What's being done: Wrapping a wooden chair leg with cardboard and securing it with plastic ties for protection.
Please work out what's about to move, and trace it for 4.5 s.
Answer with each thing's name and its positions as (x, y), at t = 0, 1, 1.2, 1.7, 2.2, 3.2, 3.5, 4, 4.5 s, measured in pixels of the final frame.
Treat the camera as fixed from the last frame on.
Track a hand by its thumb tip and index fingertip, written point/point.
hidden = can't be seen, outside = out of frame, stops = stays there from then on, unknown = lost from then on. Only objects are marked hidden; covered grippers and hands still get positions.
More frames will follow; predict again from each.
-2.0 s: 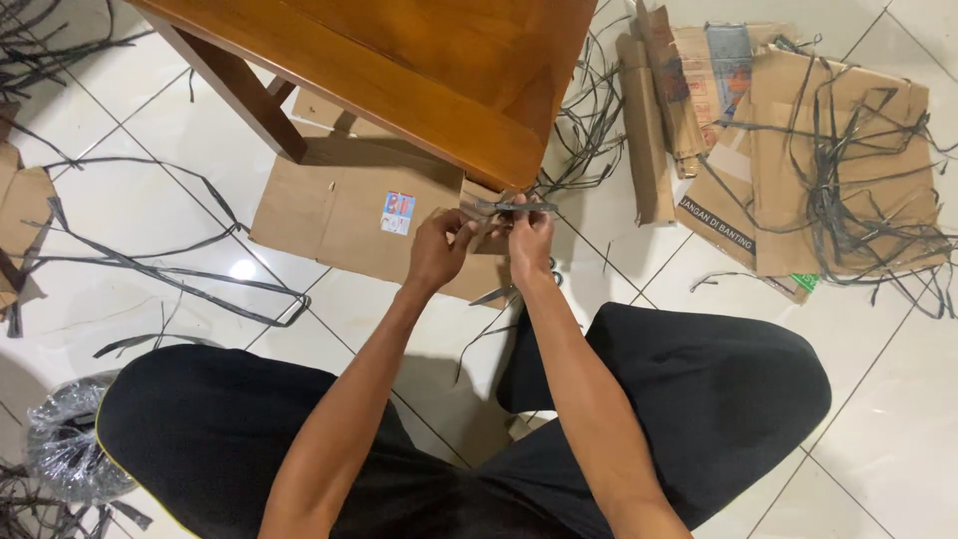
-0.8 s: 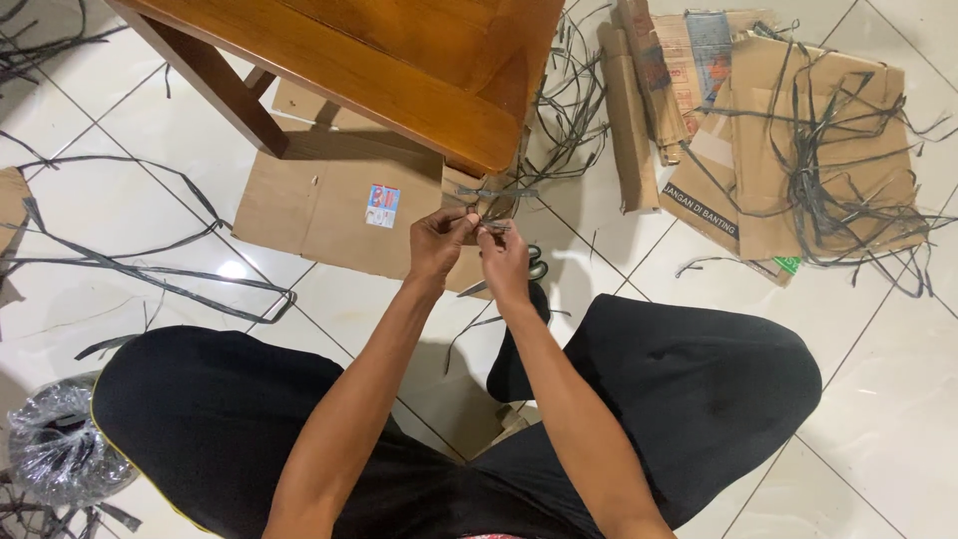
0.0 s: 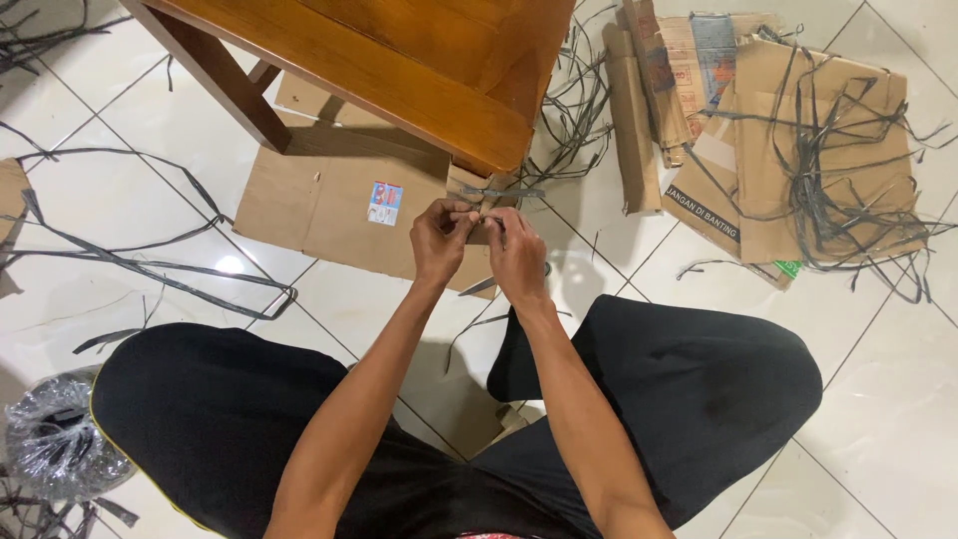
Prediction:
left hand: (476, 217)/(467, 210) (478, 220)/(471, 217) (467, 215)/(469, 219) (472, 231)/(474, 250) (469, 235)/(465, 225) (475, 212)/(472, 218) stops
right hand: (486, 220)/(487, 220) (481, 208)/(478, 215) (489, 208)/(484, 211) (513, 202)/(504, 205) (509, 189)/(499, 185) (477, 229)/(470, 233) (487, 226)/(481, 229) (487, 223)/(489, 223) (479, 202)/(483, 208)

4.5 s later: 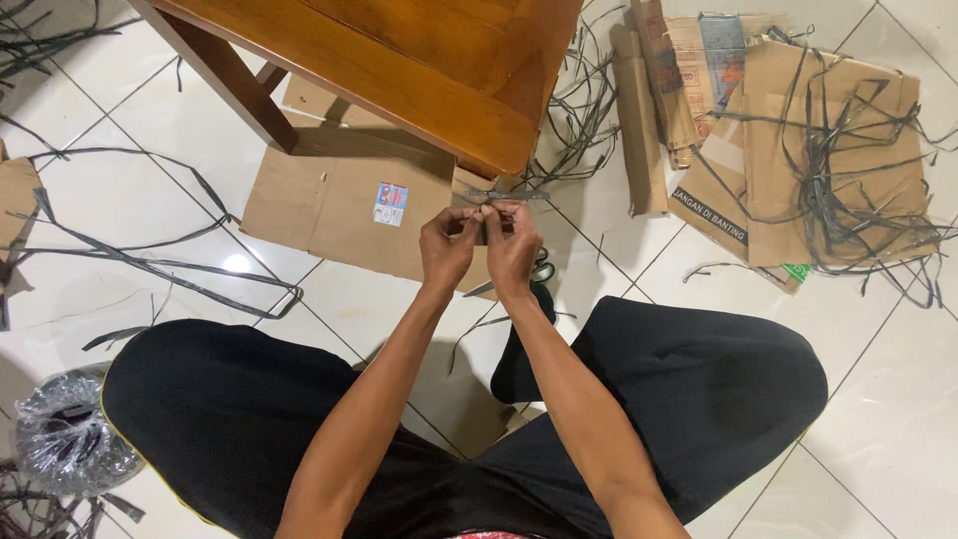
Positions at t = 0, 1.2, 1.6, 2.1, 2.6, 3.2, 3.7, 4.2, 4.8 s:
black plastic tie: (484, 216) (481, 216) (481, 214) (484, 218) (485, 229) (491, 278) (466, 296) (477, 290) (456, 264)
left hand: (482, 216)/(478, 213) (476, 213)/(472, 209) (472, 214)/(469, 213) (463, 211)/(466, 208) (480, 217)/(478, 223) (478, 268)/(473, 265) (459, 303)/(453, 306) (421, 266)/(419, 271) (438, 215)/(437, 226)
right hand: (484, 203)/(488, 209) (489, 208)/(484, 208) (492, 206)/(490, 214) (508, 208)/(498, 216) (495, 229)/(489, 238) (530, 271)/(529, 270) (510, 248)/(511, 230) (547, 206)/(547, 201) (490, 214)/(492, 202)

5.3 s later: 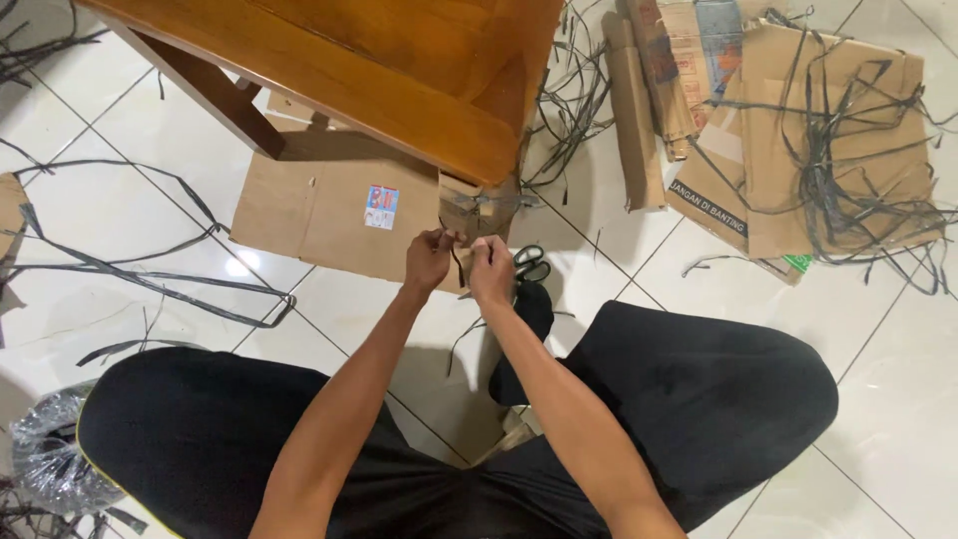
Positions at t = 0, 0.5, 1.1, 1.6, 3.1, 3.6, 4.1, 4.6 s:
black plastic tie: (458, 252) (459, 253) (463, 237) (459, 233) (458, 242) (460, 232) (453, 239) (454, 251)
right hand: (479, 242)/(472, 251) (454, 256)/(449, 267) (472, 231)/(469, 243) (465, 226)/(463, 231) (460, 235)/(457, 235) (467, 220)/(466, 230) (461, 237)/(457, 236) (455, 236)/(456, 246)

